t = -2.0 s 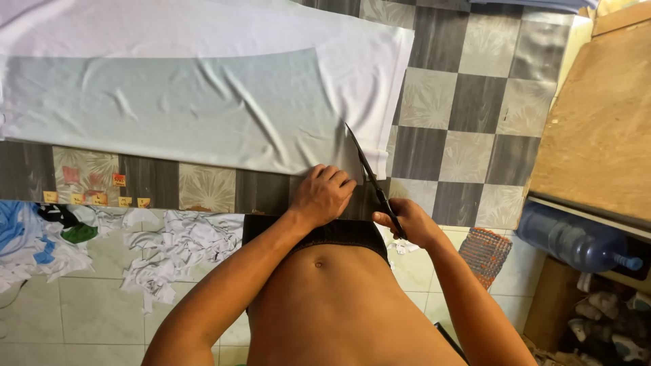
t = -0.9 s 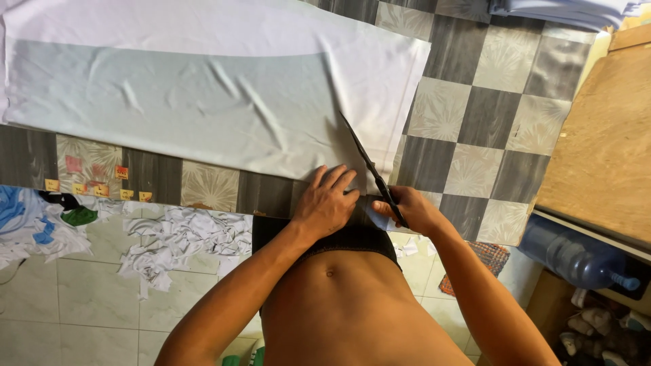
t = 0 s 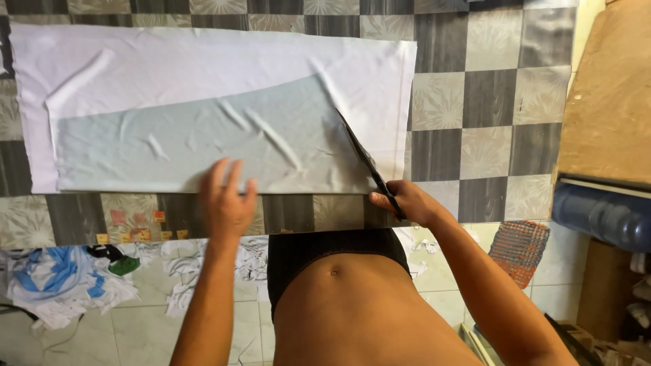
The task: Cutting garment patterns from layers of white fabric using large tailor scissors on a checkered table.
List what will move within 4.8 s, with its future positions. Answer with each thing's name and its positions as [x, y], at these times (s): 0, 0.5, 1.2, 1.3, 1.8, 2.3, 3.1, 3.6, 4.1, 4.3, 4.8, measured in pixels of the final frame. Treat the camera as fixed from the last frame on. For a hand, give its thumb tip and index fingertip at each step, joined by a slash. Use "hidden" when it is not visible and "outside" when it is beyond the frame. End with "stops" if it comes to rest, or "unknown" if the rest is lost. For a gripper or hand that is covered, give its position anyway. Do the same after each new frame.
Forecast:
large black tailor scissors: [372, 168] [361, 165] [346, 151] [345, 149] [340, 140] [334, 125] [369, 105] [371, 62] stops
left hand: [251, 181]/[240, 163] [185, 186]/[155, 167] [184, 187]/[154, 170] [184, 187]/[154, 170] [185, 185]/[154, 169] [184, 185]/[153, 170] [271, 171]/[242, 147] [335, 163]/[308, 132] stops
right hand: [369, 198]/[387, 208] [353, 191]/[368, 203] [334, 174]/[349, 190] [335, 175]/[349, 189] [328, 160]/[341, 179] [324, 143]/[337, 163] [379, 126]/[397, 135] [397, 78]/[411, 65] [397, 70]/[405, 54] [399, 71]/[408, 54] [403, 72]/[409, 61]

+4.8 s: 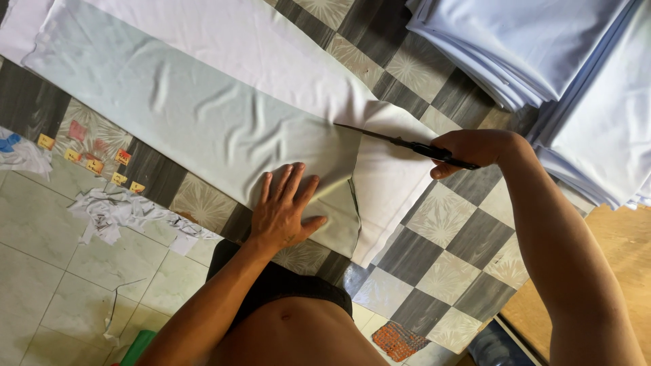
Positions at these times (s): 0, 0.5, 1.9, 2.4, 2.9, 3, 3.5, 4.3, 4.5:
large black tailor scissors: [409, 144] [407, 143] [379, 139] [366, 137] [352, 133] [344, 131] [328, 126] [303, 117] [296, 110]
left hand: [326, 217]/[317, 176] [327, 218]/[318, 176] [325, 224]/[318, 177] [323, 227]/[318, 180] [322, 228]/[317, 182] [322, 228]/[316, 182] stops
right hand: [430, 178]/[439, 168] [428, 175]/[441, 166] [396, 174]/[418, 165] [382, 172]/[403, 164] [366, 169]/[386, 161] [356, 167]/[380, 158] [340, 162]/[363, 153] [311, 155]/[338, 144] [308, 148]/[331, 139]

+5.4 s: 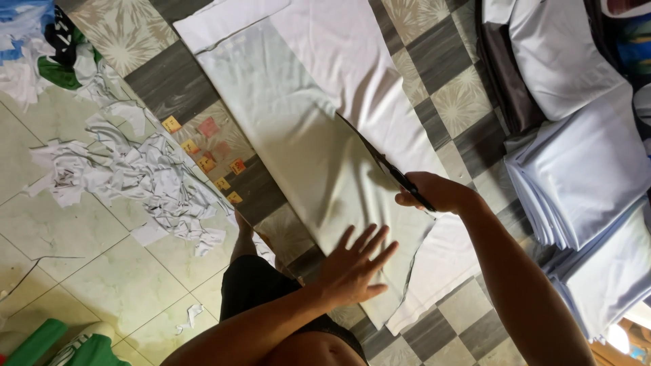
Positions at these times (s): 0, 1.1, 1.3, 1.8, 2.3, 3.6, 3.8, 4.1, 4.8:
large black tailor scissors: [388, 166] [372, 144] [370, 142] [356, 128] [349, 121] [326, 94] [321, 90] [318, 86] [312, 83]
left hand: [387, 289]/[397, 239] [271, 150]/[240, 107] stops
right hand: [397, 200]/[408, 199] [372, 182]/[394, 183] [370, 177]/[388, 178] [354, 164]/[373, 167] [348, 156]/[368, 160] [325, 127]/[350, 135] [320, 125]/[345, 133] [318, 121]/[344, 130] [309, 117]/[336, 125]

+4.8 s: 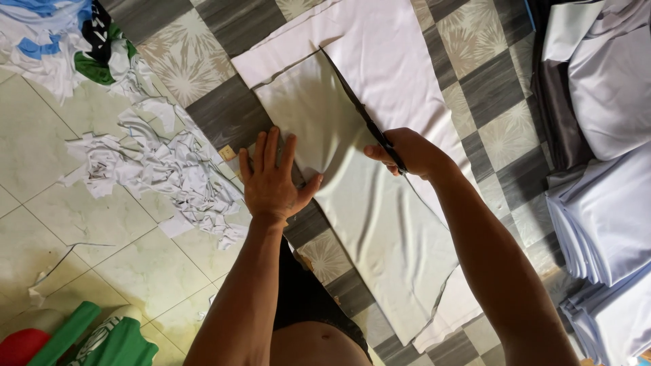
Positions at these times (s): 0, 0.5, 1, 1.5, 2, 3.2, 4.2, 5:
large black tailor scissors: [366, 117] [351, 114] [339, 114] [339, 116] [338, 105] [426, 327] [425, 334] [429, 336]
pale grey-green fabric piece: [358, 193] [358, 193] [358, 193] [358, 193] [358, 193] [385, 242] [376, 224] [404, 286]
left hand: [318, 177]/[293, 137] [319, 175]/[294, 136] [319, 175]/[294, 138] [319, 175]/[294, 138] [317, 175]/[293, 138] [364, 232]/[370, 231] [307, 186]/[302, 179] [378, 307]/[388, 293]
right hand: [361, 151]/[387, 159] [346, 144]/[359, 161] [327, 140]/[340, 162] [325, 143]/[341, 162] [325, 131]/[338, 156] [397, 332]/[389, 346] [402, 338]/[394, 350] [407, 340]/[398, 353]

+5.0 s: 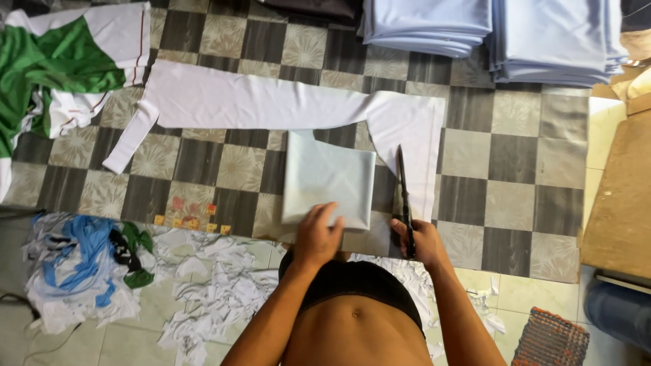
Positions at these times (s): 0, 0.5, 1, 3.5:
large black tailor scissors: [405, 203] [405, 203] [496, 198] [486, 220]
pale grey-green fabric piece: [328, 185] [328, 183] [312, 182] outside
left hand: [340, 219]/[336, 204] [297, 208]/[288, 207] [284, 189]/[281, 180] [435, 36]/[438, 7]
right hand: [390, 221]/[402, 240] [388, 224]/[400, 239] [469, 217]/[477, 239] [458, 224]/[465, 247]

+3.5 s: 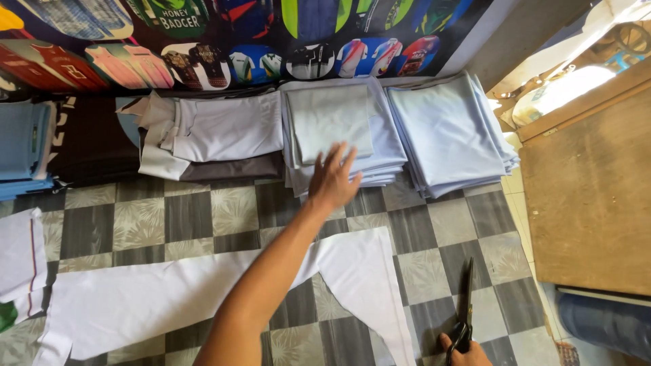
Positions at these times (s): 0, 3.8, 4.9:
large black tailor scissors: [465, 320] [398, 307] [274, 292]
white fabric strip: [209, 288] [329, 344] outside
green and white garment panel: [16, 280] [16, 280] outside
left hand: [362, 173]/[356, 147] [69, 345]/[70, 352] outside
right hand: [441, 334]/[456, 354] [376, 328]/[396, 307] [264, 309]/[298, 292]

